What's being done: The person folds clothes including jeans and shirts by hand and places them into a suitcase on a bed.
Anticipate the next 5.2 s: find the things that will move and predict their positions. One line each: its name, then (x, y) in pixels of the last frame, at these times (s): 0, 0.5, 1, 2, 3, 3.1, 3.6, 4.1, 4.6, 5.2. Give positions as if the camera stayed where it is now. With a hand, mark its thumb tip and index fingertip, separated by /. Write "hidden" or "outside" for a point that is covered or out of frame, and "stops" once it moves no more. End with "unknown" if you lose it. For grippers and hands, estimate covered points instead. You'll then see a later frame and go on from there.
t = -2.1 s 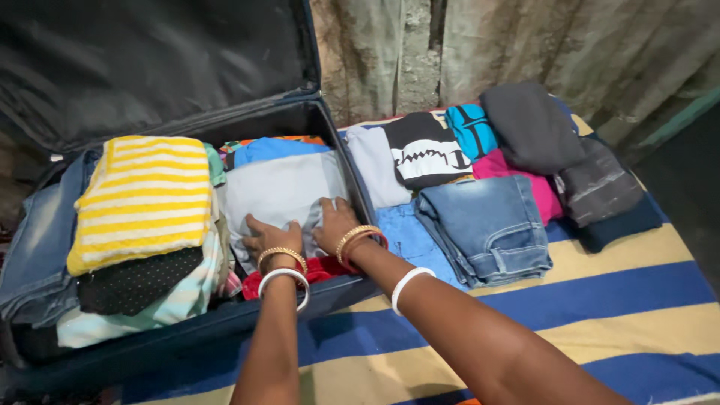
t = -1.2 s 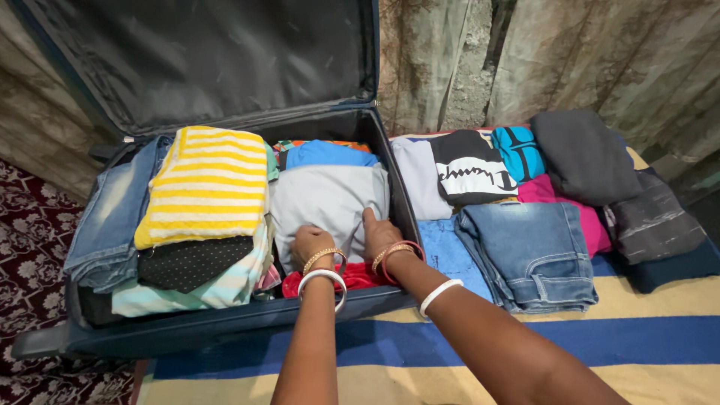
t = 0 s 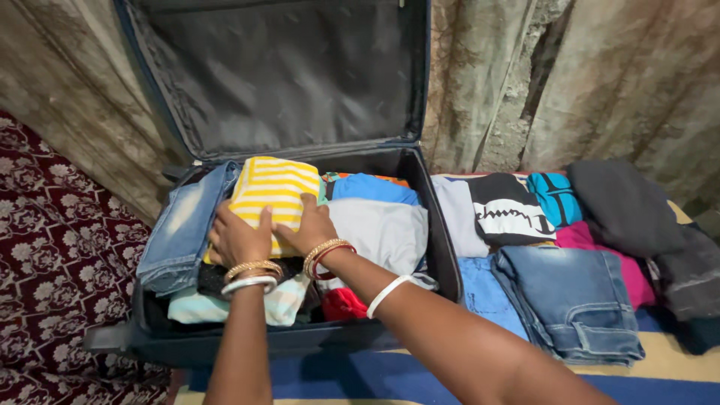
yellow and white striped shirt: (270, 202) (286, 206) (343, 237) (658, 202) (677, 249) (678, 250) (679, 251) (662, 262) (629, 241) (668, 250)
left hand: (272, 212)/(229, 204) (294, 228)/(266, 215) (339, 233)/(302, 237) (602, 180)/(592, 165) (637, 173)/(645, 183) (639, 169)/(635, 189) (654, 238)/(609, 196) (667, 157)/(631, 163) (632, 137)/(603, 133) (623, 140)/(576, 168)
right hand: (275, 230)/(307, 195) (294, 245)/(326, 219) (363, 244)/(365, 243) outside/(718, 157) (710, 187)/(712, 176) outside outside outside/(705, 157) (672, 199)/(666, 190) outside

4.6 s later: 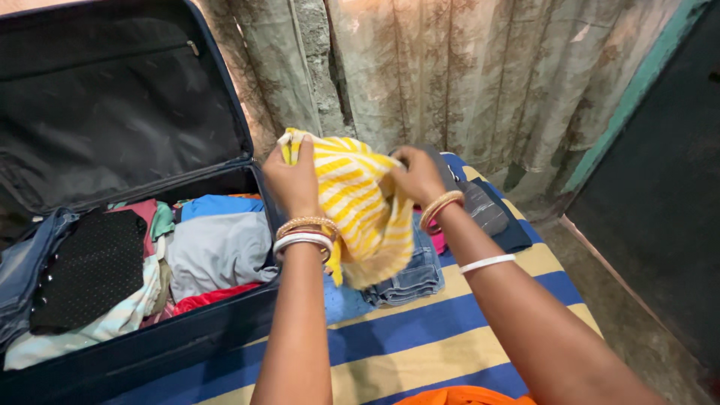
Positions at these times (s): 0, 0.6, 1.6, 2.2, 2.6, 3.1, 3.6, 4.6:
yellow and white striped shirt: (358, 205) (372, 205) (355, 223) (351, 207) (355, 208) (346, 222) (338, 216) (342, 212)
left hand: (306, 137)/(299, 137) (296, 140)/(291, 163) (328, 193)/(311, 186) (322, 167)/(324, 178) (327, 157)/(326, 153) (340, 165)/(333, 158) (321, 154)/(313, 148) (291, 147)/(271, 154)
right hand: (393, 170)/(393, 164) (383, 139)/(388, 140) (401, 153)/(394, 147) (351, 168)/(371, 154) (342, 183)/(344, 150) (349, 170)/(342, 163) (369, 166)/(367, 163) (342, 170)/(344, 156)

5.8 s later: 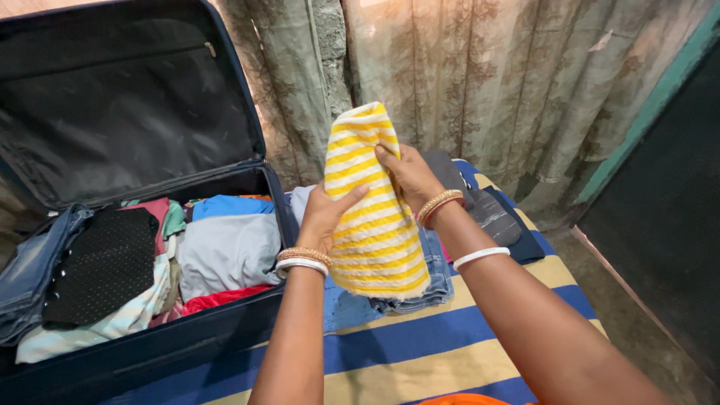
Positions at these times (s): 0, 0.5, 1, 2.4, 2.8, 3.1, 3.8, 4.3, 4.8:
yellow and white striped shirt: (371, 208) (358, 194) (352, 163) (325, 177) (325, 183) (327, 194) (323, 230) (328, 233) (328, 248)
left hand: (366, 189)/(360, 172) (336, 165)/(322, 160) (306, 175)/(328, 174) (308, 164)/(311, 161) (320, 177)/(307, 164) (322, 188)/(310, 177) (319, 227)/(301, 222) (327, 227)/(304, 202) (341, 277)/(311, 225)
right hand: (375, 148)/(364, 147) (364, 173)/(362, 168) (370, 150)/(361, 144) (337, 179)/(336, 164) (338, 185)/(335, 174) (338, 195)/(339, 181) (331, 233)/(334, 222) (329, 248)/(329, 231) (329, 264)/(312, 214)

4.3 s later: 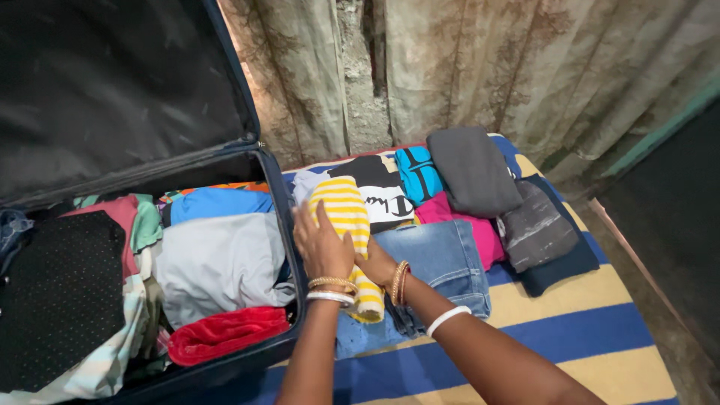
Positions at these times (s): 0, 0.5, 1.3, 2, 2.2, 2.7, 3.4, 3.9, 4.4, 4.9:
yellow and white striped shirt: (349, 236) (348, 255) stops
red drawstring pants: (228, 334) (228, 334) (228, 334) (228, 334) (228, 334) (228, 334) (228, 334) (235, 345) (223, 340) (176, 343)
left hand: (349, 233)/(319, 200) (368, 298)/(326, 225) (355, 300)/(333, 230) (360, 282)/(333, 242) (360, 272)/(333, 235) (288, 277)/(252, 230) (218, 352)/(182, 301) (218, 359)/(211, 342) (196, 341)/(204, 327) (140, 322)/(115, 305)
right hand: (348, 253)/(347, 228) (352, 279)/(329, 214) (345, 271)/(332, 219) (361, 286)/(363, 235) (361, 268)/(368, 234) (307, 259)/(314, 228) (241, 311)/(240, 296) (255, 354)/(251, 323) (239, 343)/(242, 318) (196, 292)/(204, 277)

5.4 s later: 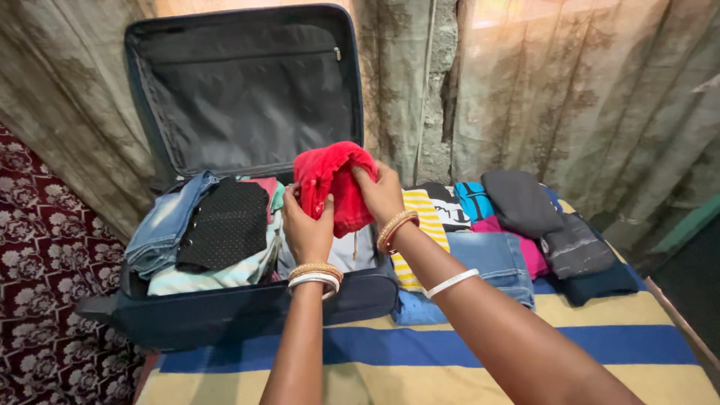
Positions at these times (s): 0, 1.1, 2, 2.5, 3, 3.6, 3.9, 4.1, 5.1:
red drawstring pants: (336, 186) (491, 228) (487, 204) (519, 187) (499, 189) (479, 201) (478, 212) (479, 214) (510, 219)
left hand: (330, 194)/(298, 181) (497, 175)/(466, 152) (454, 107)/(424, 117) (457, 135)/(407, 128) (452, 135)/(422, 135) (435, 128)/(434, 122) (458, 139)/(464, 127) (456, 139)/(462, 126) (473, 143)/(464, 120)
right hand: (354, 167)/(351, 166) (488, 134)/(483, 142) (469, 135)/(465, 113) (516, 92)/(506, 83) (504, 105)/(496, 95) (497, 128)/(492, 111) (480, 160)/(479, 113) (483, 162)/(479, 141) (503, 165)/(472, 110)

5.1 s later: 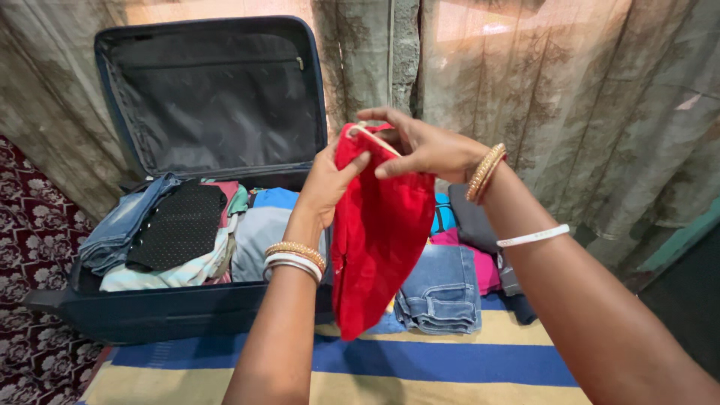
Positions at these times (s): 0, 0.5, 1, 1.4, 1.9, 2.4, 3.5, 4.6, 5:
red drawstring pants: (379, 227) (372, 225) (380, 228) (383, 198) (393, 187) (386, 216) (399, 206) (372, 192) (396, 212)
left hand: (368, 154)/(367, 132) (342, 153)/(347, 135) (365, 165)/(348, 149) (356, 152)/(319, 124) (367, 182)/(373, 176) (339, 158)/(350, 155) (326, 157)/(354, 164) (362, 175)/(363, 174) (331, 190)/(332, 191)
right hand: (378, 176)/(357, 123) (388, 185)/(379, 169) (380, 166)/(376, 159) (392, 121)/(396, 100) (400, 103)/(402, 84) (404, 160)/(402, 140) (411, 145)/(406, 145) (368, 210)/(364, 170) (437, 164)/(428, 160)

